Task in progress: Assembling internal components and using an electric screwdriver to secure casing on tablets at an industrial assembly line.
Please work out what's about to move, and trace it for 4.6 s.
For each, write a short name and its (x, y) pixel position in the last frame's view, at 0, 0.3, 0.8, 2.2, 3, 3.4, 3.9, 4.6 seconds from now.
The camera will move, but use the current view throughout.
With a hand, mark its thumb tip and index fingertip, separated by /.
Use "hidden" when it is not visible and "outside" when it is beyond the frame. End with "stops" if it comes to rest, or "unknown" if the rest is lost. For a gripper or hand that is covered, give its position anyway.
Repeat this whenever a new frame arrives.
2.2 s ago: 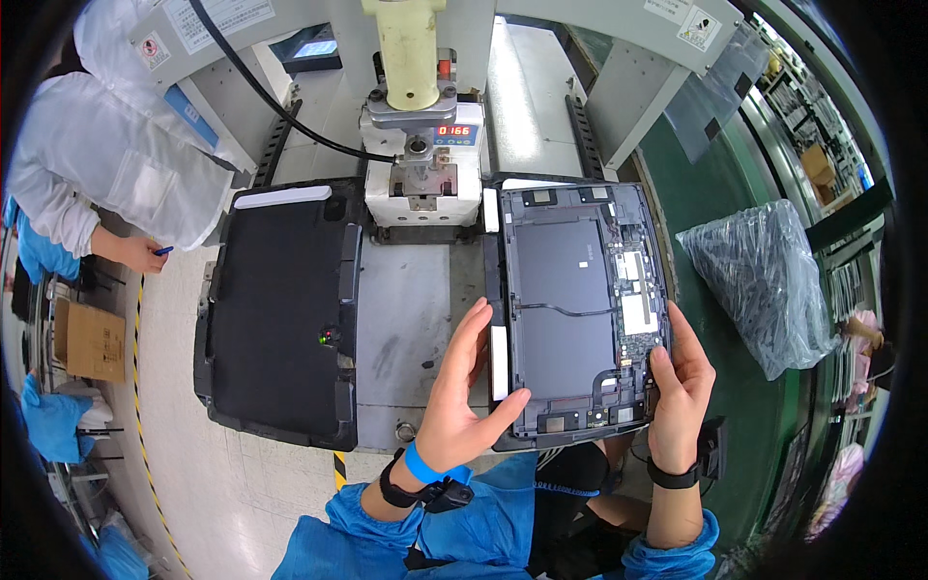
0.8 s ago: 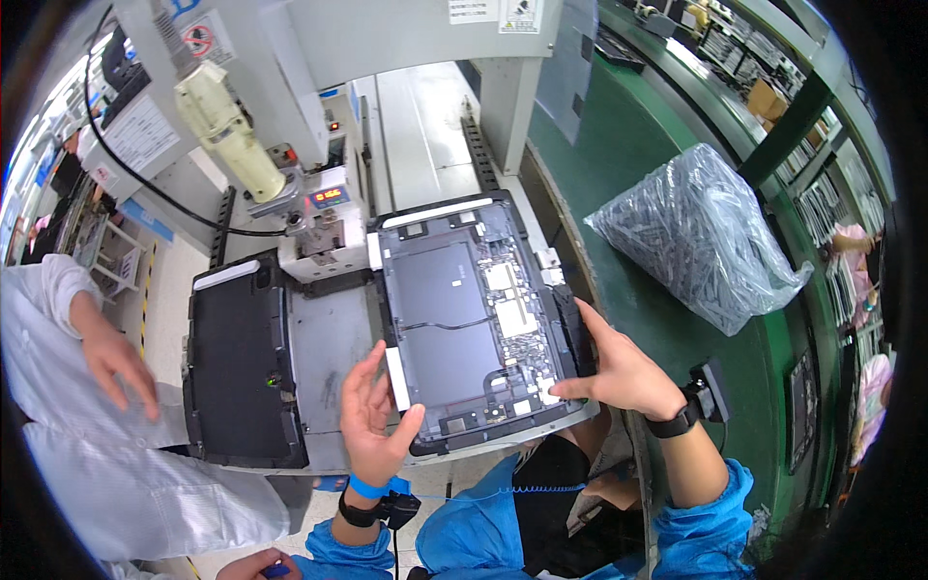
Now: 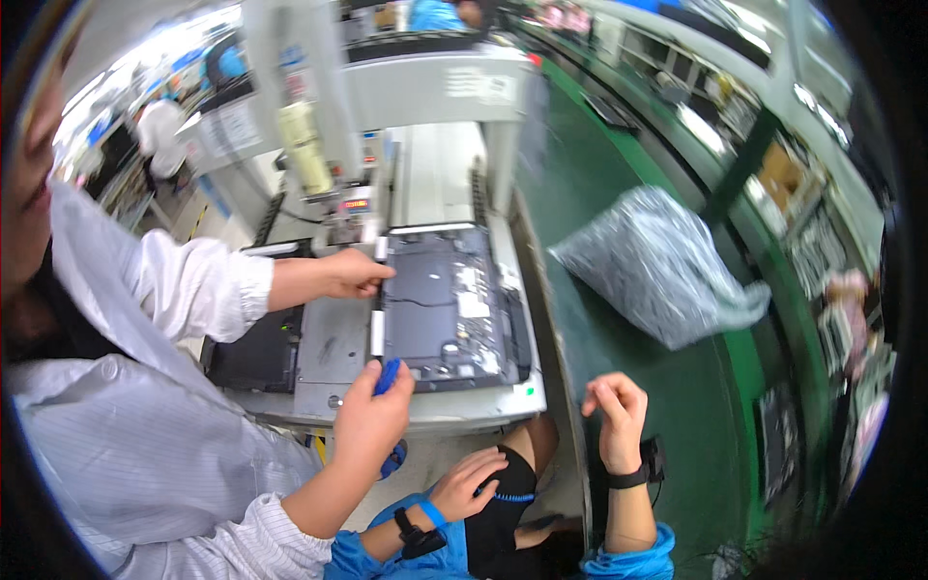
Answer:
left hand: (500, 488)/(506, 469) (502, 483)/(506, 460) (499, 511)/(509, 491) (470, 376)/(447, 356) (475, 394)/(463, 382) (476, 479)/(477, 471) stops
right hand: (594, 388)/(591, 386) outside unknown

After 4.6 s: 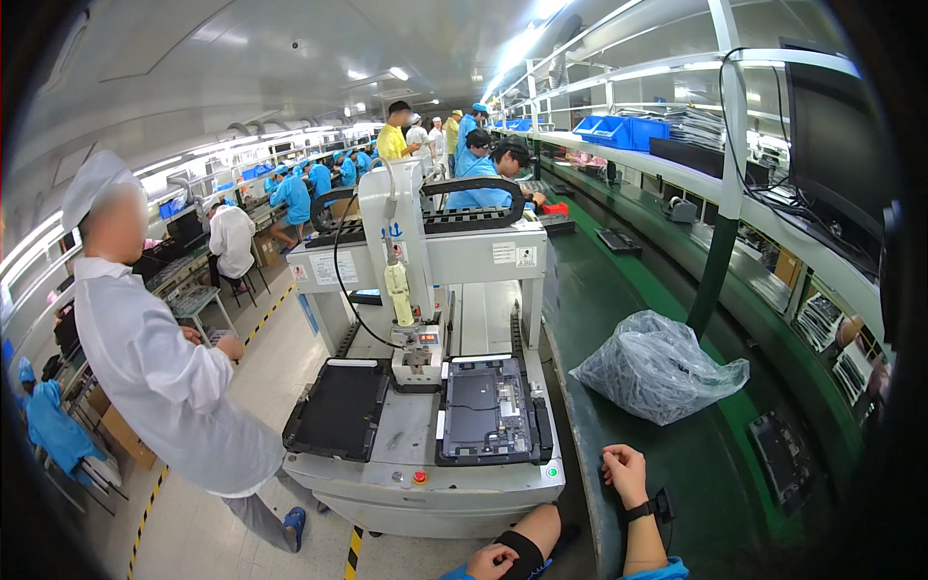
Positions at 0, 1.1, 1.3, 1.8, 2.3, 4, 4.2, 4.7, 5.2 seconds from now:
left hand: (516, 556)/(516, 555) (507, 561)/(499, 569) (508, 561)/(500, 567) (511, 560)/(513, 557) (511, 559)/(513, 556) (482, 440)/(472, 412) (483, 437)/(470, 406) (478, 488)/(470, 451) (356, 458)/(341, 435)
right hand: (606, 455)/(604, 454) (604, 455)/(601, 455) (604, 455)/(601, 455) (604, 456)/(601, 456) (602, 457)/(600, 456) (508, 403)/(517, 372) (501, 397)/(511, 371) (502, 447)/(510, 408) (533, 518)/(546, 478)

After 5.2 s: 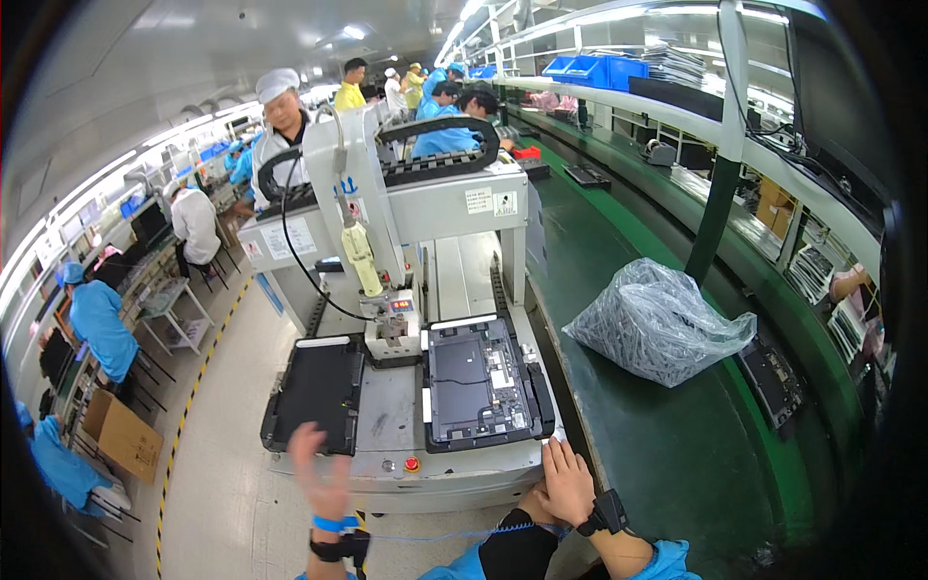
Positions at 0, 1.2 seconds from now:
left hand: (340, 456)/(319, 432) (275, 458)/(270, 462)

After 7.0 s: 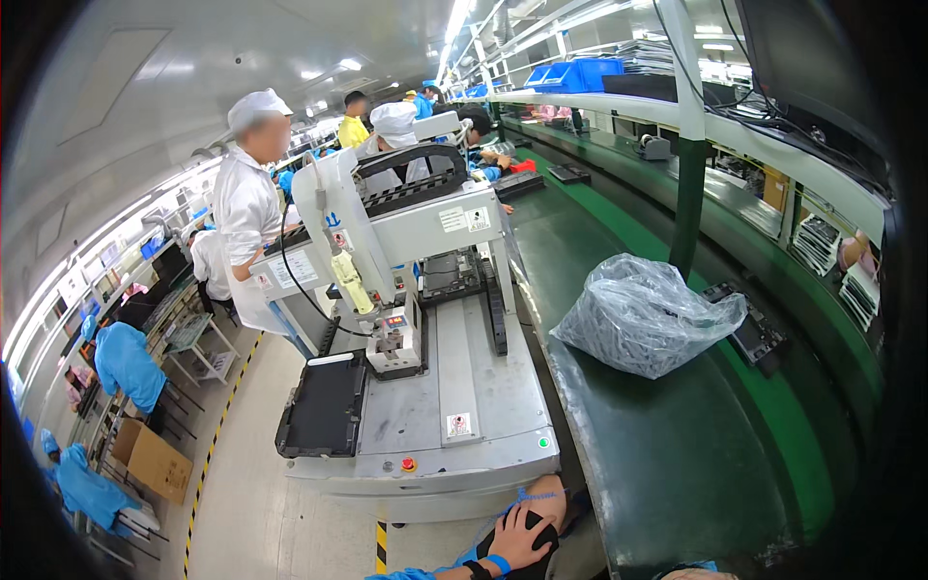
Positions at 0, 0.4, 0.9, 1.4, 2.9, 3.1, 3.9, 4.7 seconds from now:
left hand: (550, 543)/(554, 516) (550, 539)/(555, 512) (553, 543)/(558, 517) (547, 527)/(563, 506) (582, 544)/(587, 518) (572, 557)/(569, 538) (612, 577)/(629, 546) outside

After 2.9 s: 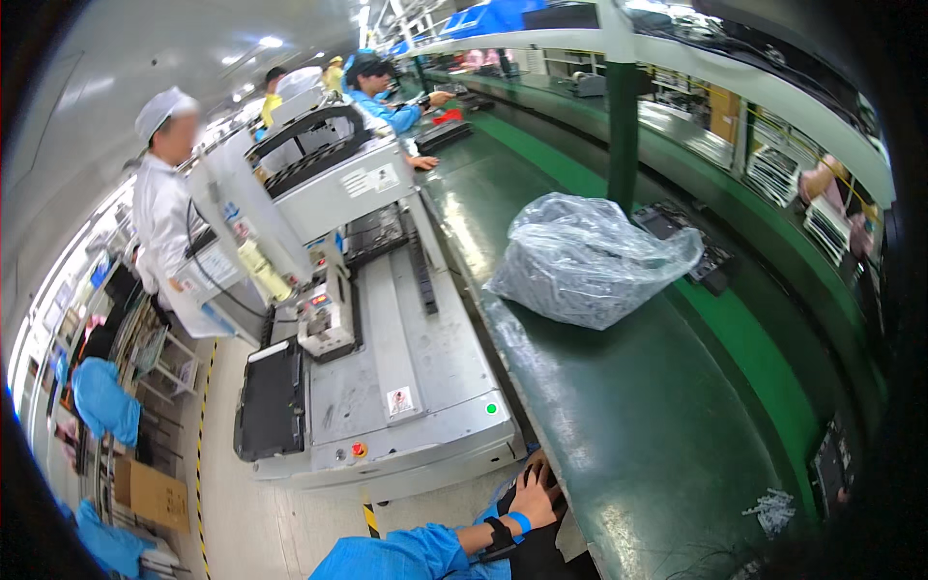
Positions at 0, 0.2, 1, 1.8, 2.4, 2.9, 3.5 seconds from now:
open tablet chassis with exposed circuit board: (832, 464) (835, 470) outside (661, 579) (669, 575) stops
small gray bracket strip: hidden hidden hidden (759, 516) (737, 520) (694, 579) outside
left hand: (562, 506)/(562, 479) (555, 521)/(547, 501) (590, 549)/(604, 514) (669, 560)/(688, 547) (697, 520)/(716, 509) (699, 564)/(707, 563) outside

